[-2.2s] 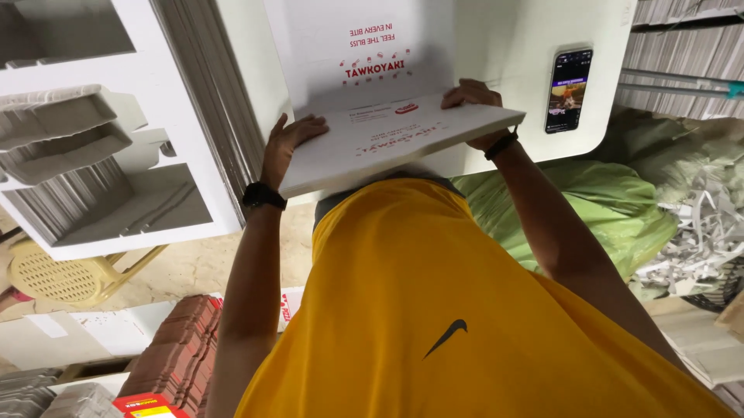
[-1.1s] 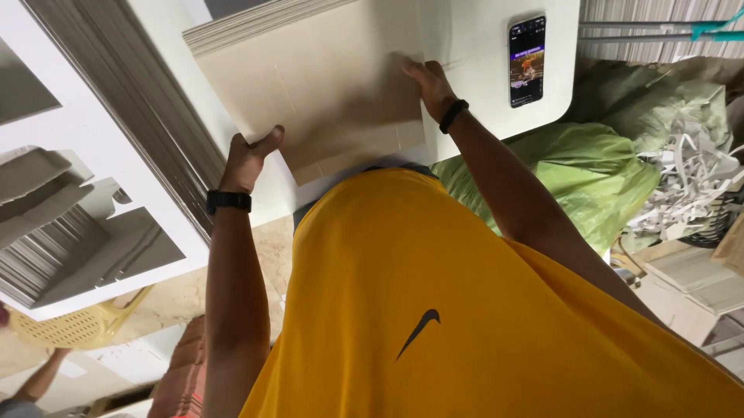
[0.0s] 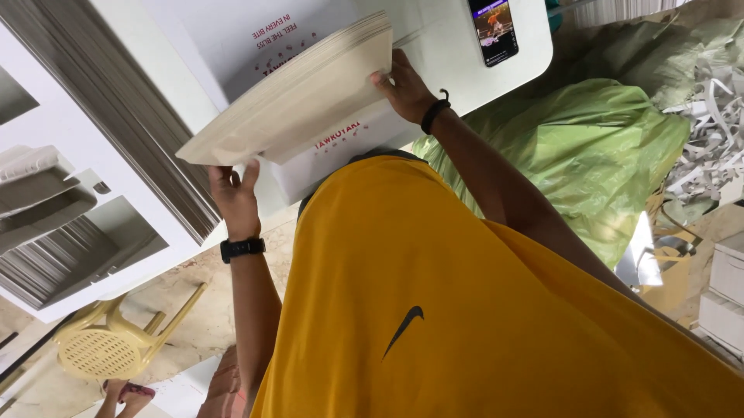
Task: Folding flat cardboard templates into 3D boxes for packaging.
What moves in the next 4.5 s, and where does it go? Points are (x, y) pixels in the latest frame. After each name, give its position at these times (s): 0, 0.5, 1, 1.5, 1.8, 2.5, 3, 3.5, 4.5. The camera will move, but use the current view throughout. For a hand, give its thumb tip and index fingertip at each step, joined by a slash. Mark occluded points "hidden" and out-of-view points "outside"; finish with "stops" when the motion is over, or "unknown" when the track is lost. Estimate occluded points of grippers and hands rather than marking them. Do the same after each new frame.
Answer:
stack of white printed cardboard templates: (302, 87) (292, 92) (292, 79) (304, 99) (294, 103) (305, 113) (319, 116) (319, 117) (308, 115)
left hand: (252, 164)/(232, 151) (205, 154)/(240, 137) (248, 191)/(214, 158) (277, 186)/(250, 163) (280, 193)/(257, 181) (295, 223)/(267, 197) (320, 216)/(298, 206) (278, 182)/(270, 180) (288, 146)/(274, 168)
right hand: (376, 73)/(363, 68) (412, 32)/(373, 61) (412, 106)/(396, 75) (389, 142)/(396, 107) (374, 180)/(377, 119) (393, 174)/(372, 132) (416, 170)/(393, 132) (421, 157)/(397, 132) (283, 158)/(293, 159)

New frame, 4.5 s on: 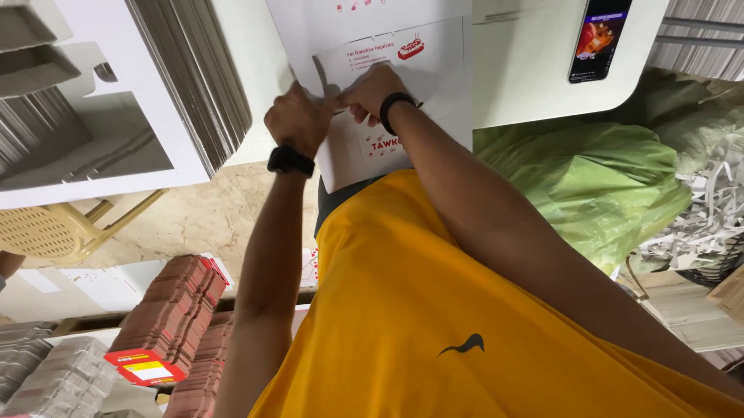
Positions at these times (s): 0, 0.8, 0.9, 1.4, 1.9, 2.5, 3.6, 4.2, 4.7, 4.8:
stack of white printed cardboard templates: (378, 64) (381, 78) (379, 83) (381, 89) (356, 111) (361, 98) (373, 108) (395, 98) (391, 97) (389, 98)
left hand: (338, 89)/(313, 107) (329, 140)/(309, 137) (332, 150)/(312, 149) (340, 173)/(329, 176) (349, 157)/(349, 158) (354, 154)/(353, 153) (347, 168)/(332, 161) (375, 154)/(348, 145) (354, 154)/(348, 146) (354, 155)/(351, 150)
right hand: (335, 106)/(346, 111) (339, 113)/(352, 121) (339, 117)/(354, 128) (357, 109)/(363, 117) (360, 162)/(342, 86) (362, 152)/(340, 79) (386, 158)/(356, 87) (375, 149)/(392, 161) (378, 163)/(393, 164) (381, 163)/(393, 165)

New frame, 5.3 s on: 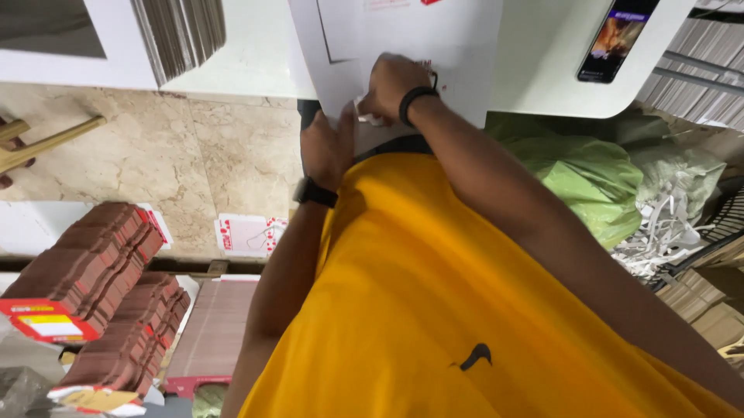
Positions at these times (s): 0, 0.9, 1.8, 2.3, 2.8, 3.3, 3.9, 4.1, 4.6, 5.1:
left hand: (351, 102)/(338, 119) (320, 88)/(308, 94) (335, 54)/(326, 73) (350, 73)/(337, 80) (324, 78)/(300, 66) (324, 80)/(304, 85) (337, 72)/(309, 71) (345, 61)/(313, 60) (344, 56)/(327, 75) (353, 55)/(334, 62)
right hand: (365, 105)/(382, 109) (339, 89)/(361, 104) (354, 67)/(365, 94) (357, 70)/(362, 77) (353, 78)/(363, 93) (345, 95)/(368, 105) (354, 80)/(373, 103) (355, 77)/(368, 95) (362, 76)/(369, 83) (355, 72)/(367, 85)

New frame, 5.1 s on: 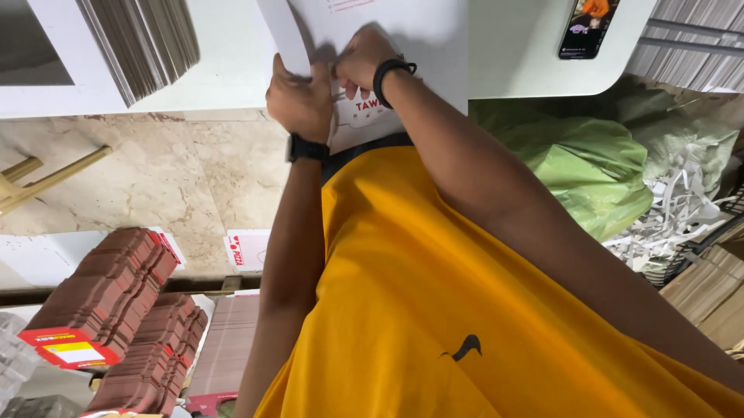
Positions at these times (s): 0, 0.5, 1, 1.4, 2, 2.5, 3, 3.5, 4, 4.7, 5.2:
stack of white printed cardboard templates: (374, 33) (363, 42) (364, 31) (367, 32) (365, 21) (364, 27) (366, 26) (367, 21) (365, 15) (361, 24) (365, 23)
left hand: (319, 57)/(303, 67) (301, 78)/(270, 69) (313, 82)/(276, 71) (317, 76)/(284, 77) (320, 79)/(277, 76) (319, 77)/(275, 77) (320, 76)/(284, 79) (331, 80)/(293, 74) (314, 73)/(272, 74) (313, 84)/(272, 84) (312, 72)/(301, 67)
right hand: (328, 75)/(340, 86) (329, 83)/(339, 95) (341, 87)/(343, 102) (325, 91)/(347, 106) (329, 87)/(345, 98) (330, 88)/(343, 98) (329, 91)/(342, 100) (328, 79)/(350, 92) (333, 82)/(349, 93) (335, 86)/(344, 95) (322, 90)/(344, 95)

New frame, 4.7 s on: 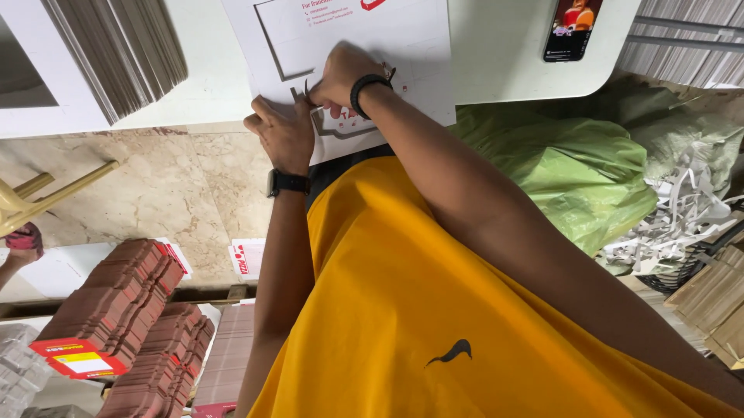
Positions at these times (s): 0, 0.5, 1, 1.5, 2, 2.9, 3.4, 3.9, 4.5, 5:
stack of white printed cardboard templates: (343, 41) (344, 41) (343, 41) (340, 35) (346, 48) (342, 31) (335, 24) (334, 30) (336, 26) outside
left hand: (301, 99)/(262, 100) (295, 89)/(286, 84) (297, 90)/(283, 109) (286, 61)/(277, 73) (290, 54)/(265, 66) (301, 66)/(280, 61) (293, 61)/(276, 57) (289, 62)/(264, 76) (293, 62)/(276, 82) (294, 66)/(277, 73)
right hand: (317, 102)/(326, 110) (304, 106)/(326, 110) (301, 98)/(324, 109) (311, 70)/(319, 98) (289, 71)/(311, 89) (309, 101)/(333, 109) (306, 87)/(325, 99) (315, 90)/(328, 105) (309, 95)/(329, 104) (312, 81)/(326, 87)

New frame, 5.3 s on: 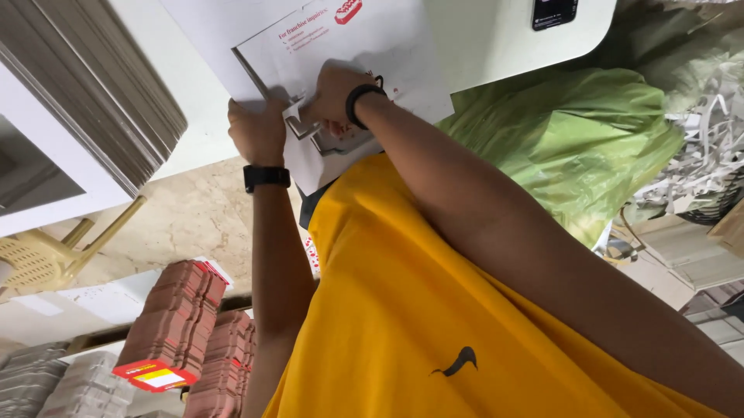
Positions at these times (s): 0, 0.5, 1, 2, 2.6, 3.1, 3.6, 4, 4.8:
stack of white printed cardboard templates: (314, 49) (319, 47) (315, 49) (334, 62) (317, 52) (301, 43) (314, 35) (310, 39) (313, 41)
left hand: (282, 99)/(241, 104) (291, 97)/(266, 95) (282, 94)/(257, 96) (327, 131)/(265, 124) (365, 67)/(264, 34) (384, 17)/outside (394, 15)/outside (387, 21)/outside (393, 47)/outside
right hand: (307, 116)/(327, 130) (312, 113)/(323, 125) (273, 97)/(303, 106) (465, 61)/(474, 70) (414, 75)/(413, 92) (386, 75)/(401, 81) (393, 9)/outside (389, 13)/(405, 9) (401, 70)/(413, 77)

